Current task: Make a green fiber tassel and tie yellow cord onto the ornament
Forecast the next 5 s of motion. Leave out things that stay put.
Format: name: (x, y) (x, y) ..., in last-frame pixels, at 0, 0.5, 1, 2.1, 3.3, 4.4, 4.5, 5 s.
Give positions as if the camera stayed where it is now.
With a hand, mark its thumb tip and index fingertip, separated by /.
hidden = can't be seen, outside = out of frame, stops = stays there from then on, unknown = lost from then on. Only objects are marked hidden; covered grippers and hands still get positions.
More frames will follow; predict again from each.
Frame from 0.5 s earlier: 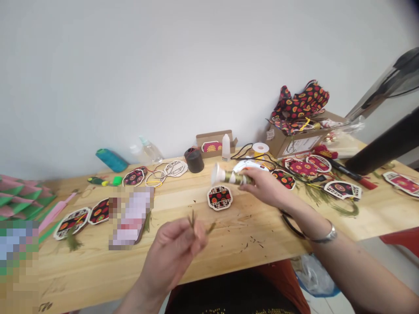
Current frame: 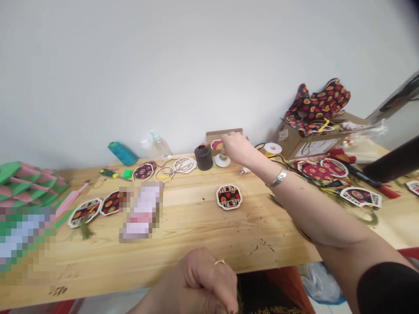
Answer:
green fiber tassel: (219, 229) (223, 230) (242, 213) (252, 220) (239, 224) (236, 248) (236, 248) (230, 253)
left hand: (230, 311)/outside (222, 227)/(227, 237) (246, 215)/(250, 222) (249, 226)/(250, 243) (243, 221)/(248, 231) (236, 217)/(238, 220) stops
right hand: (227, 149)/(224, 146) (224, 164)/(221, 170) (248, 214)/(242, 207) (257, 207)/(260, 213) (247, 219)/(245, 226) (245, 295)/(236, 306) (245, 296)/(236, 308) (247, 287)/(240, 294)

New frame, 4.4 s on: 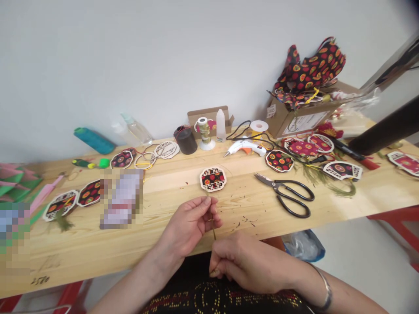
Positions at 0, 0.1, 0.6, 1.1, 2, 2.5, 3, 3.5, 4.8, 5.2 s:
green fiber tassel: (213, 229) (213, 229) (206, 234) (216, 208) (218, 211) (204, 235) (205, 235) (201, 233) (189, 220) (192, 223)
black-handled scissors: (286, 193) (286, 193) (286, 193) (286, 193) (286, 193) (280, 188) (280, 192) (256, 231) (265, 262) (289, 199)
left hand: (214, 199)/(216, 202) (214, 200)/(217, 202) (212, 199)/(215, 203) (220, 206)/(222, 216) (224, 211)/(225, 220) (211, 203)/(213, 208) (208, 200)/(210, 205) (207, 202)/(210, 205) (186, 189)/(187, 191) (192, 191)/(193, 194)
right hand: (220, 270)/(211, 280) (220, 270)/(211, 282) (222, 263)/(216, 270) (226, 212)/(219, 215) (219, 207)/(226, 213) (283, 194)/(279, 187) (289, 202)/(283, 191) (248, 243)/(248, 243) (266, 290)/(276, 264) (294, 206)/(295, 202)

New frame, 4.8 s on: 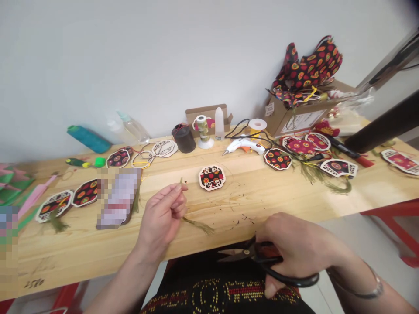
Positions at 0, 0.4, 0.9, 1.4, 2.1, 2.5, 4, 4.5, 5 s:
green fiber tassel: (189, 219) (192, 221) (201, 224) (205, 215) (207, 221) (207, 221) (211, 213) (214, 205) (218, 206)
black-handled scissors: (265, 259) (287, 197) stops
left hand: (185, 187)/(186, 189) (191, 190)/(193, 192) (203, 195)/(205, 200) (211, 198)/(216, 204) (211, 197)/(218, 201) (212, 197)/(219, 200) (216, 200)/(217, 206) (219, 203)/(220, 212) (220, 206)/(221, 220)
right hand: (267, 286)/(275, 260) (292, 203)/(293, 199) (239, 189)/(236, 191) (234, 187)/(234, 192) (218, 214)/(216, 217) (217, 213)/(214, 216) (217, 204)/(215, 206) (216, 205)/(215, 204) (220, 200)/(223, 207)

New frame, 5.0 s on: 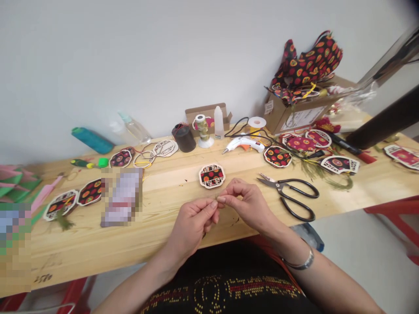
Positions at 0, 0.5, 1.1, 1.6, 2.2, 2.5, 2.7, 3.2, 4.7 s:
green fiber tassel: (217, 203) (219, 200) (218, 204) (221, 199) (227, 166) (228, 151) (227, 157) (212, 196) (213, 227)
left hand: (219, 203)/(220, 217) (220, 203)/(222, 215) (221, 205)/(225, 214) (222, 206)/(227, 213) (209, 186)/(215, 189) (186, 170)/(185, 156) (177, 174)/(174, 159) (213, 191)/(222, 200) (216, 196)/(221, 198)
right hand: (218, 198)/(222, 204) (220, 204)/(215, 198) (218, 202)/(222, 204) (222, 189)/(228, 194) (241, 131)/(253, 140) (237, 115)/(250, 125) (226, 134)/(236, 139) (218, 196)/(214, 202) (217, 273)/(212, 281)

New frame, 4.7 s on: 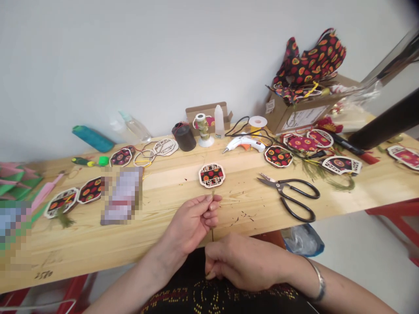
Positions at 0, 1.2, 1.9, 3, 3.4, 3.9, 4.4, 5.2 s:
green fiber tassel: (212, 227) (203, 232) (200, 233) (199, 232) (196, 228) (197, 221) (208, 212) (208, 208)
black-handled scissors: (289, 194) (284, 192) (254, 218) (239, 215) (285, 205) (292, 194) stops
left hand: (216, 196)/(220, 198) (207, 199)/(211, 204) (204, 197)/(209, 200) (200, 197)/(202, 204) (192, 188)/(198, 193) (172, 183)/(211, 184) (182, 191)/(217, 184) (205, 192)/(222, 191)
right hand: (215, 273)/(210, 280) (291, 198)/(287, 186) (248, 232)/(254, 222) (235, 234)/(244, 235) (287, 209)/(292, 211) (244, 198)/(240, 190) (205, 216)/(204, 207) (211, 199)/(223, 204)

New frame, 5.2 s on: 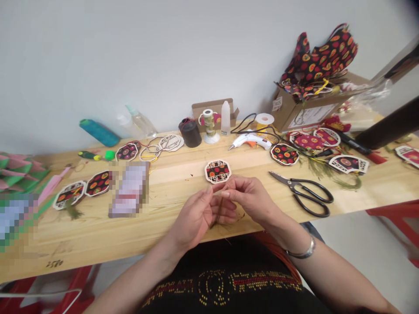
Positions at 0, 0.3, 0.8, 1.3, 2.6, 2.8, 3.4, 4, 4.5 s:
green fiber tassel: (217, 202) (220, 197) (222, 207) (174, 186) (178, 189) (178, 187) (224, 187) (217, 194) (224, 199)
left hand: (214, 186)/(231, 186) (224, 192)/(232, 199) (224, 197)/(229, 196) (178, 186)/(182, 183) (181, 190)/(185, 194) (181, 187)/(186, 189) (231, 183)/(234, 188) (223, 180)/(224, 184) (230, 187)/(231, 193)
right hand: (221, 193)/(232, 198) (224, 188)/(234, 193) (219, 192)/(231, 197) (221, 168)/(219, 172) outside unknown

